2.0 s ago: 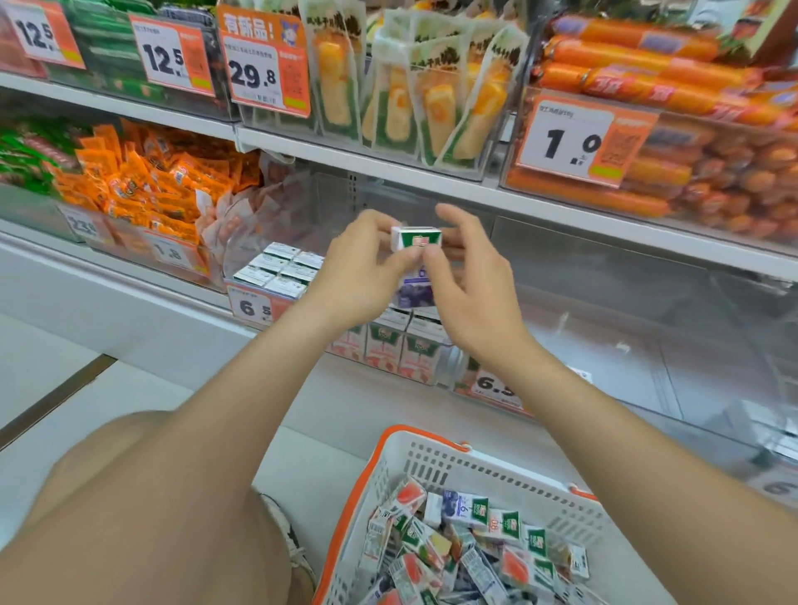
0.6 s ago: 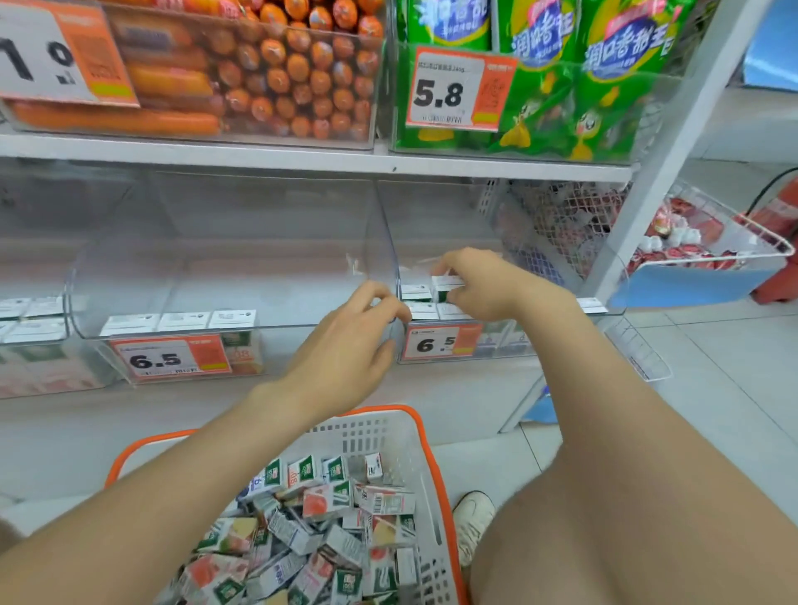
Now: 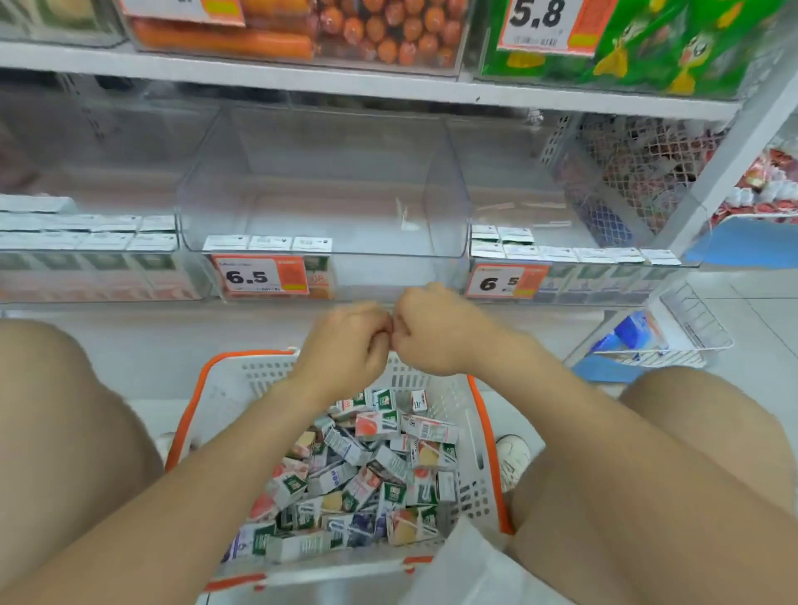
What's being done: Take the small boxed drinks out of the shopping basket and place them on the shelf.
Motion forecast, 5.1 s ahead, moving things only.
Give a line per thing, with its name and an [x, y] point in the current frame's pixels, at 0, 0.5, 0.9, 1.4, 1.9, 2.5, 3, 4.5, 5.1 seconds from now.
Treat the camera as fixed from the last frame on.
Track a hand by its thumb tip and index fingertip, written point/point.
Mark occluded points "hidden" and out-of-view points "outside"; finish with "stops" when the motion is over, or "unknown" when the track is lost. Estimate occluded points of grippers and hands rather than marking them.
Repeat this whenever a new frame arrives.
purple grape juice carton: hidden hidden hidden hidden [331, 446] [297, 342] [284, 270] [560, 197] [547, 241]
orange juice carton: [413, 525] [413, 525] [406, 524] [398, 522] [368, 423] [342, 316] [360, 205] [352, 264] [352, 264]
left hand: [374, 333]/[387, 345] [311, 486]/[328, 483] [285, 496]/[309, 470] [320, 487]/[317, 472] [321, 452]/[319, 446] [296, 304]/[302, 317] [277, 227]/[276, 230] [521, 181]/[528, 172] [470, 269]/[505, 254]
right hand: [404, 328]/[416, 343] [409, 478]/[411, 485] [420, 533]/[385, 519] [411, 504]/[393, 502] [378, 403]/[367, 399] [319, 351]/[333, 314] [360, 210]/[362, 185] [571, 182]/[565, 150] [568, 242]/[550, 241]

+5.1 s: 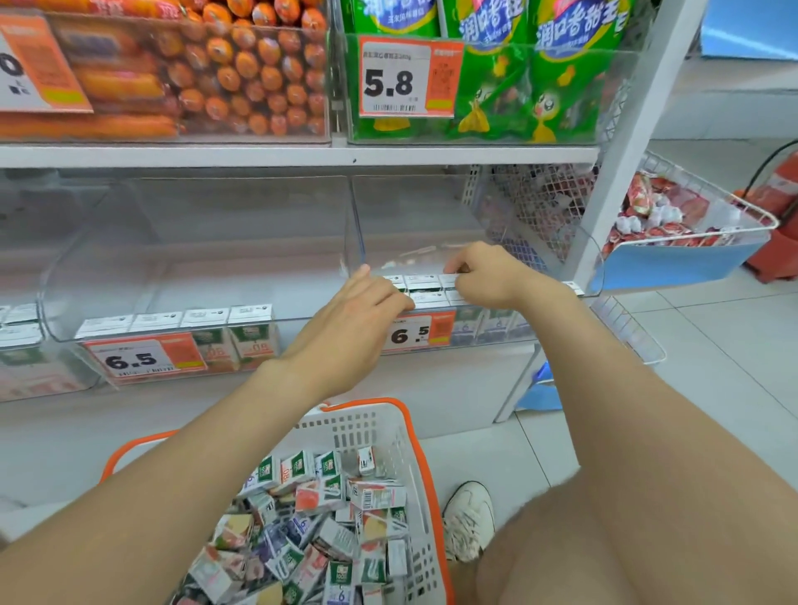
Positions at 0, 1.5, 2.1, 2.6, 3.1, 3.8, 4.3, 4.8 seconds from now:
pink peach juice carton: hidden hidden [297, 452] [247, 389] [95, 409] outside outside outside
orange juice carton: hidden hidden [271, 493] [210, 468] outside outside outside [128, 285]
left hand: [375, 324]/[409, 304] outside/[251, 587] [262, 502]/[255, 491] [204, 454]/[220, 441] outside outside outside [79, 247]/[111, 245]
right hand: [473, 285]/[460, 284] [374, 498]/[344, 468] [301, 454]/[303, 409] [248, 403]/[269, 346] [55, 424]/[60, 370] outside outside [142, 284]/[129, 236]

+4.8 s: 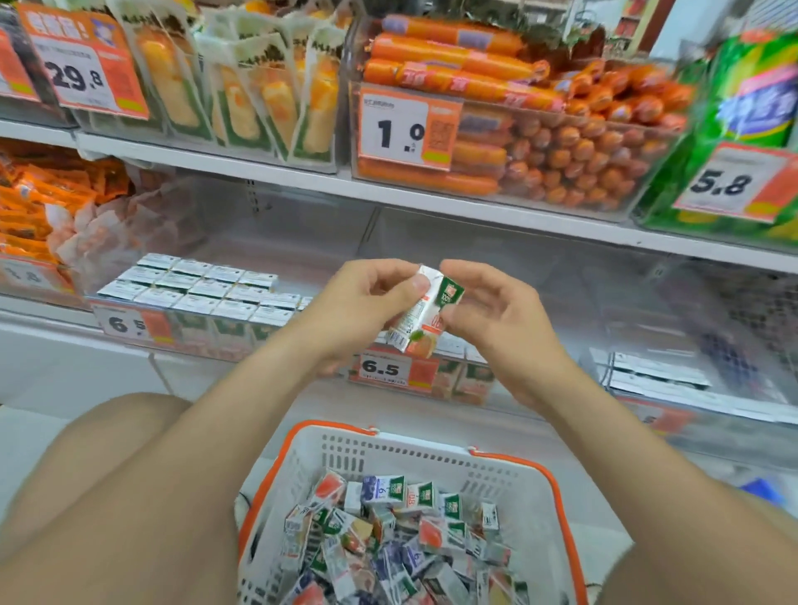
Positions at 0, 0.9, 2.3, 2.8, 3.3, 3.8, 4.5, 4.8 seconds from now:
orange juice carton: [424, 312] [535, 327] [518, 385] stops
purple grape juice carton: [384, 489] [384, 489] [384, 489] [393, 494] [403, 500] [397, 519] [285, 334] [227, 275]
pink peach juice carton: [440, 534] [440, 534] [440, 534] [440, 534] [446, 521] [442, 491] [356, 360] [302, 273]
left hand: [421, 278]/[435, 280] [496, 314]/[503, 307] [366, 509]/[381, 501] [377, 504]/[412, 481] [407, 520]/[408, 476] [427, 510]/[430, 477] [318, 308]/[298, 302] [252, 260]/[235, 252]
right hand: [443, 316]/[442, 273] [538, 321]/[537, 293] [485, 549]/[470, 548] [482, 567]/[463, 522] [436, 538]/[443, 497] [439, 472]/[445, 439] [361, 304]/[372, 333] [291, 250]/[319, 241]

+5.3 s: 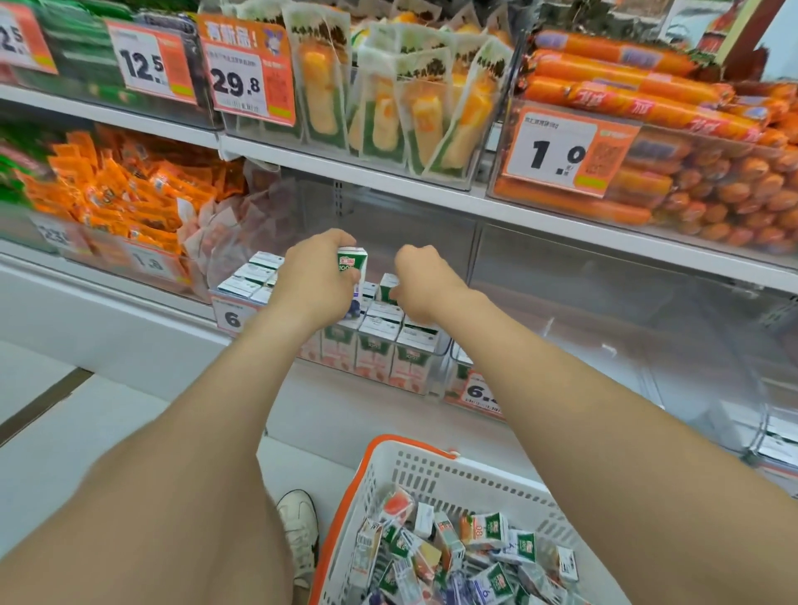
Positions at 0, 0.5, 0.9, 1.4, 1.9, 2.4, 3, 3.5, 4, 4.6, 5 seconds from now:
purple grape juice carton: [352, 279] [450, 282] [623, 368] outside outside outside stops
pink peach juice carton: hidden hidden hidden hidden hidden hidden hidden hidden [486, 567] [537, 505] [557, 470]
orange juice carton: hidden hidden hidden hidden hidden hidden hidden hidden [544, 571] [575, 507] [615, 470]
left hand: [349, 268]/[350, 238] [445, 255]/[432, 247] [611, 336]/[622, 329] [791, 430]/outside outside [770, 489]/[786, 487] outside outside/[418, 579] [497, 529]/[483, 548] [563, 460]/[525, 471] [573, 476]/[547, 447]
right hand: [411, 288]/[412, 284] [450, 280]/[457, 249] [638, 342]/[621, 325] outside outside outside outside outside [551, 553]/[553, 540] [569, 533]/[569, 493] [594, 485]/[611, 444]

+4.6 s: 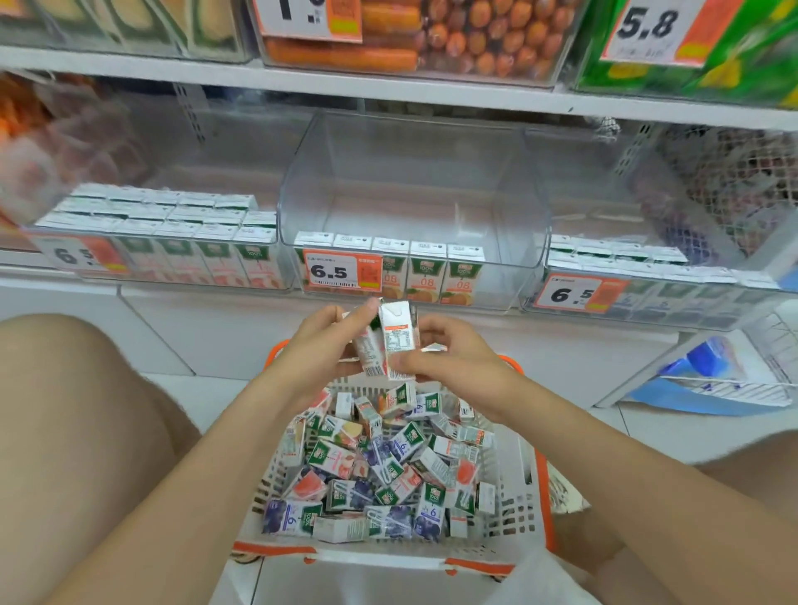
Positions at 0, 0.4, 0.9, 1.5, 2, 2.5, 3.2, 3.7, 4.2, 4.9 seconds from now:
pink peach juice carton: [368, 346] [372, 312] [402, 239] [424, 221] [425, 222] [339, 209] [250, 168] [258, 174] [254, 202] [266, 203]
orange juice carton: [399, 339] [419, 300] [437, 265] [516, 215] [497, 278] hidden hidden hidden hidden [500, 278]
left hand: [379, 303]/[362, 324] [376, 309]/[372, 297] [431, 252]/[401, 217] [424, 219]/[423, 188] [419, 217]/[420, 185] [322, 191]/[335, 166] [234, 251]/[225, 228] [231, 252]/[223, 228] [222, 240]/[219, 219] unknown
right hand: [389, 358]/[399, 332] [391, 312]/[425, 282] [436, 244]/[447, 232] [527, 224]/[520, 192] [531, 249]/[522, 257] [339, 203]/[339, 168] [257, 159]/[251, 135] [264, 162]/[251, 147] [264, 201]/[259, 202] unknown

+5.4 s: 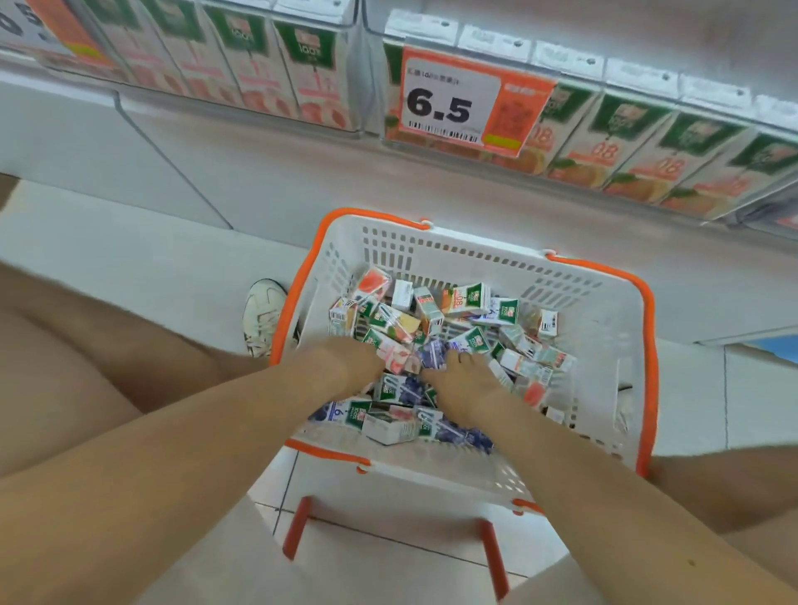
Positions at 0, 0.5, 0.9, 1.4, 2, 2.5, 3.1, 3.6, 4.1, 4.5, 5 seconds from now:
purple grape juice carton: [434, 355] [430, 353] [426, 339] [442, 319] [573, 177] [681, 108] outside outside outside outside outside
pink peach juice carton: hidden hidden hidden [375, 345] [460, 191] [560, 72] outside outside outside outside outside
left hand: [338, 369]/[367, 369] [331, 372]/[353, 367] [317, 375]/[356, 363] [359, 346]/[370, 319] [469, 168]/[451, 163] [549, 45]/[568, 92] outside outside outside outside outside
right hand: [448, 393]/[424, 367] [435, 368]/[428, 326] [429, 345]/[442, 336] [430, 318]/[462, 327] [572, 75]/[579, 120] outside/[723, 63] unknown

